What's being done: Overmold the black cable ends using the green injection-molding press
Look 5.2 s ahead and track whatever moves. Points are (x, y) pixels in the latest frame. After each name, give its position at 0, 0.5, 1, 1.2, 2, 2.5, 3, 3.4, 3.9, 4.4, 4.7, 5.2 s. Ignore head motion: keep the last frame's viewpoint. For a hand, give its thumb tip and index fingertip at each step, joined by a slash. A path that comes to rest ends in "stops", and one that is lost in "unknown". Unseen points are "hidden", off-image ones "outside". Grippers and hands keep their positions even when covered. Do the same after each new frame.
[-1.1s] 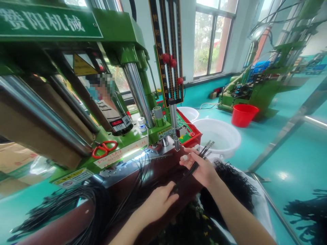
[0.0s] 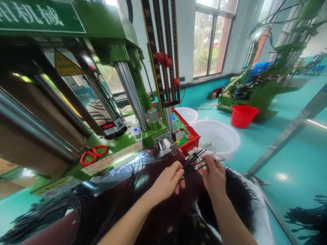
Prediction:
bunch of black cables with metal plugs: (193, 167) (205, 187) (205, 186) (205, 185) (201, 199) (188, 206) (174, 215) (151, 198) (155, 201) (165, 198) (164, 198) (162, 196)
few black cables with plugs: (192, 157) (180, 167) (178, 169) (179, 167) (170, 174) stops
slotted metal fixture bar: (155, 161) (155, 161) (155, 161) (155, 161) (155, 161) (155, 161) (155, 161) (155, 159) (160, 169) (166, 169) (164, 169) (169, 169)
left hand: (182, 170)/(181, 175) (181, 177)/(181, 179) (173, 174)/(172, 174) (173, 173)/(172, 174) (202, 212)/(206, 211) (190, 205)/(195, 215) (172, 187)/(180, 198) (152, 184)/(153, 189) (157, 185)/(157, 189) (173, 187)/(172, 192) (172, 188)/(171, 194) (165, 182)/(164, 188)
right hand: (204, 154)/(202, 158) (205, 179)/(199, 183) (203, 176)/(198, 180) (203, 176)/(198, 180) (197, 189)/(187, 190) (178, 179)/(170, 174) (162, 196)/(151, 188) (162, 160)/(157, 159) (173, 180)/(168, 175) (174, 176)/(171, 173) (172, 182)/(171, 175) (175, 178)/(174, 172)

